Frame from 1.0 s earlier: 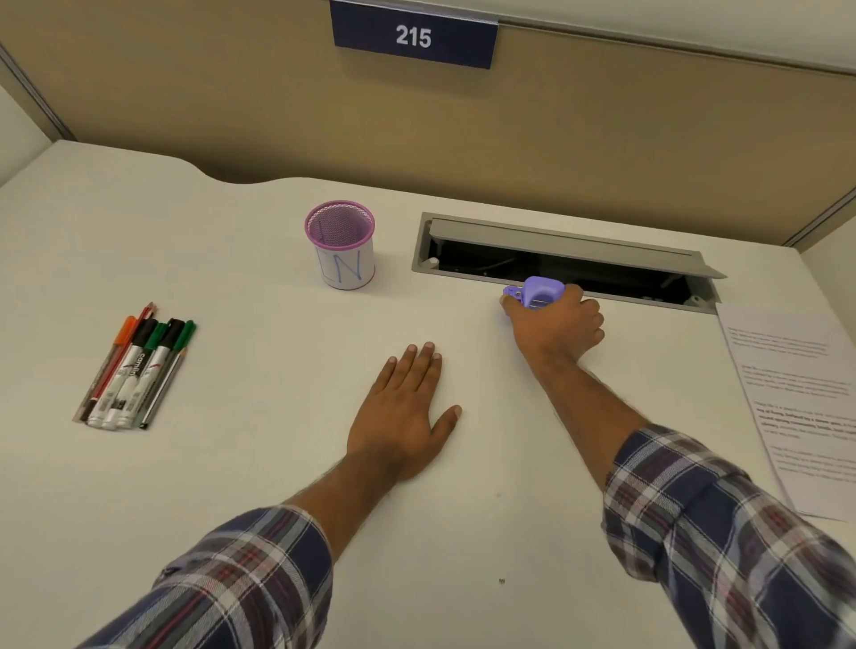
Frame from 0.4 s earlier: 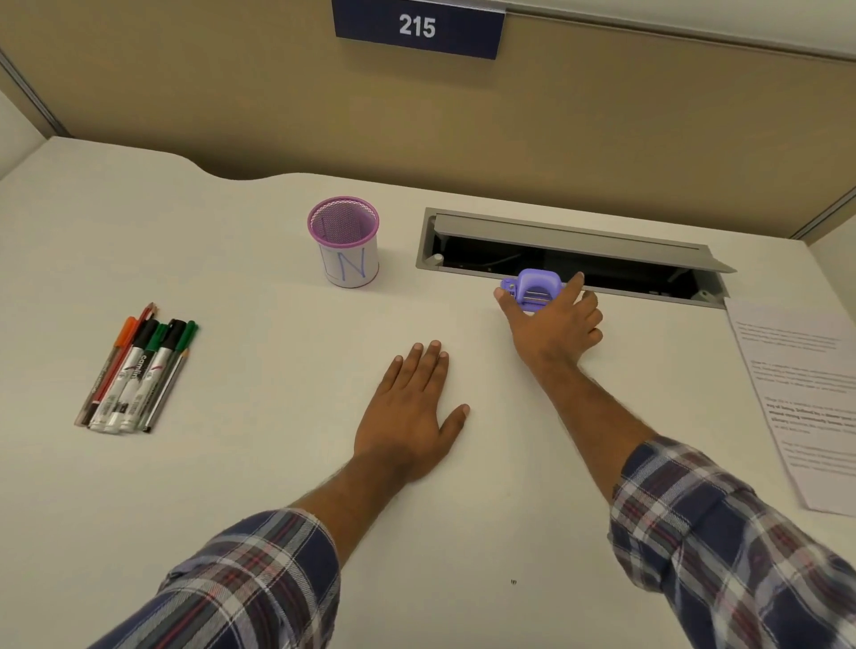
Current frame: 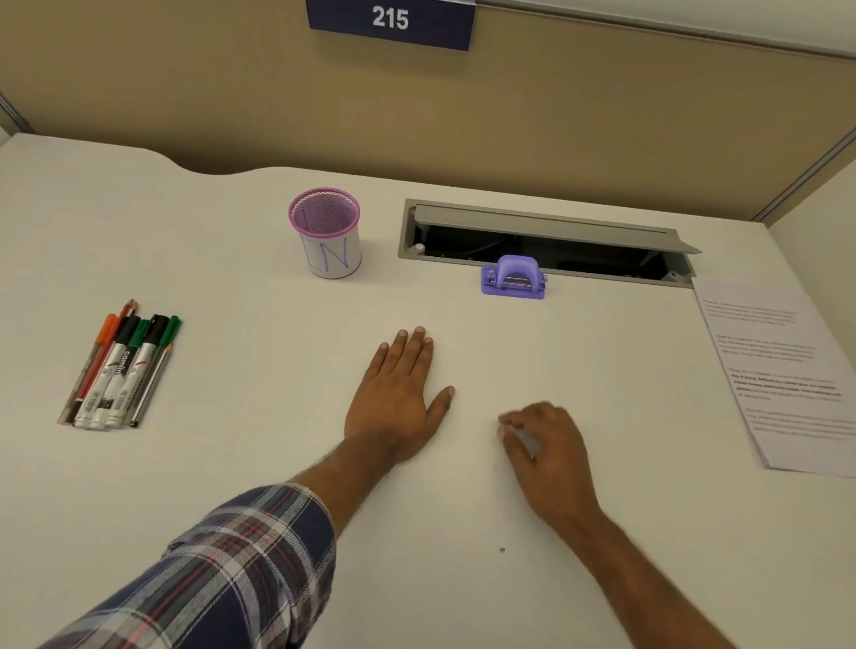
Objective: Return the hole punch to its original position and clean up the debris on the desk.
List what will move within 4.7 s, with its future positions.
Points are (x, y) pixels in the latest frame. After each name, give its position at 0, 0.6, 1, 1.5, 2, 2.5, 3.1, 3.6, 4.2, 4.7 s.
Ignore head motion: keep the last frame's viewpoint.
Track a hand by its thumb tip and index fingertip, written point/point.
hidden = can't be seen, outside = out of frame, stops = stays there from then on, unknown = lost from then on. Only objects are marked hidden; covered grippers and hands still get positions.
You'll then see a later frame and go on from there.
left hand: (447, 383)/(426, 331) (446, 383)/(425, 332) (445, 382)/(424, 332) (365, 360)/(343, 305) (363, 356)/(334, 301) stops
right hand: (505, 429)/(500, 422) (497, 472)/(492, 473) (508, 461)/(495, 470) (485, 368)/(472, 373) (339, 179)/(327, 189) (339, 194)/(333, 193) (484, 407)/(475, 408) (499, 546)/(493, 535) (494, 463)/(483, 472) (366, 207)/(363, 218)

